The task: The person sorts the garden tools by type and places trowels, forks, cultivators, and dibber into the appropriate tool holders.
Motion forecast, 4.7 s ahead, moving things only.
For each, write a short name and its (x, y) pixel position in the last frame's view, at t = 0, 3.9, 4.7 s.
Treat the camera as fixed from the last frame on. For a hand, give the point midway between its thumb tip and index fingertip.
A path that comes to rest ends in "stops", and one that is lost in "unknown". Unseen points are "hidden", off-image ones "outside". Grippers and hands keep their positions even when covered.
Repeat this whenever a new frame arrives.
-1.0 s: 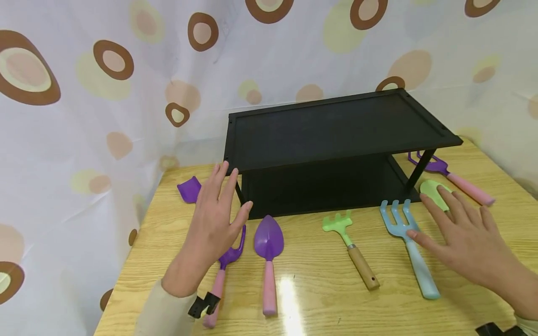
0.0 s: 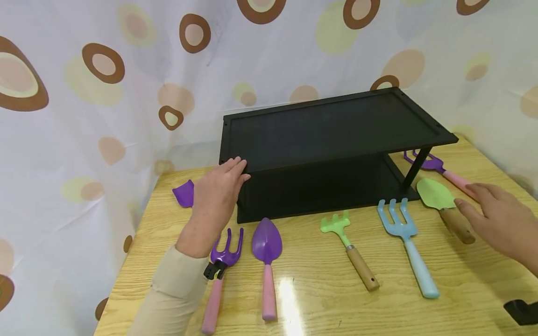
purple claw cultivator with pink handle: (441, 170) (453, 117) (427, 111)
right hand: (462, 192) (476, 136) (456, 128)

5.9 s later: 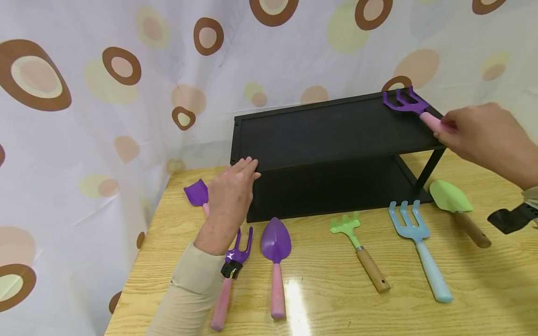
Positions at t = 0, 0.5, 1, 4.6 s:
purple claw cultivator with pink handle: (421, 112) (411, 108) stops
right hand: (439, 133) (428, 127) (456, 125) (465, 217)

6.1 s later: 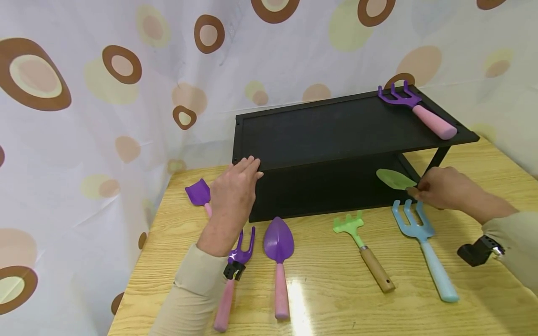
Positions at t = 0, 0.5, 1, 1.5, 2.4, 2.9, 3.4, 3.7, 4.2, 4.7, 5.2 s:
green trowel with wooden handle: (409, 187) (404, 183) (401, 182) (403, 184) (399, 181) (394, 176) (392, 171) stops
right hand: (416, 197) (411, 193) (409, 193) (432, 197) (421, 204) (410, 199) (404, 199) (407, 195) (404, 196) (408, 199) (427, 213)

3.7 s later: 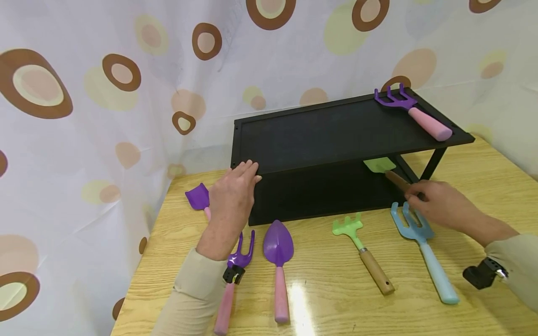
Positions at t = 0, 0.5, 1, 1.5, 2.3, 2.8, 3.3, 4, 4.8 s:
light blue cultivator: (424, 245) (424, 245) (424, 245) (424, 245) (424, 245) (424, 246) (427, 246) (432, 230) (431, 204)
right hand: (405, 196) (403, 197) (406, 201) (425, 214) (427, 249) (425, 258) (431, 257) (439, 241) (447, 215)

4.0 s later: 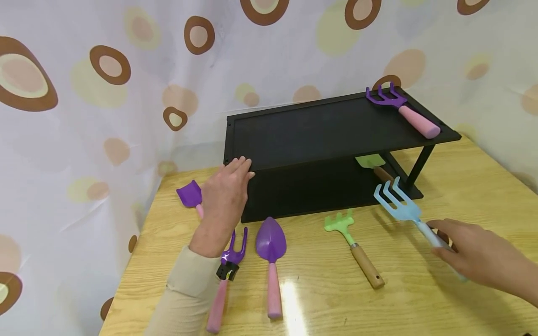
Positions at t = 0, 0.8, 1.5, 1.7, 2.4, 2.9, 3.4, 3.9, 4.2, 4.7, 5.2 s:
light blue cultivator: (420, 225) (420, 199) (404, 177) (400, 167) (380, 142) (370, 134) (361, 126) (354, 120) stops
right hand: (427, 236) (435, 211) (420, 191) (415, 178) (392, 152) (375, 140) (361, 131) (353, 124) (352, 124) (353, 118) (401, 105)

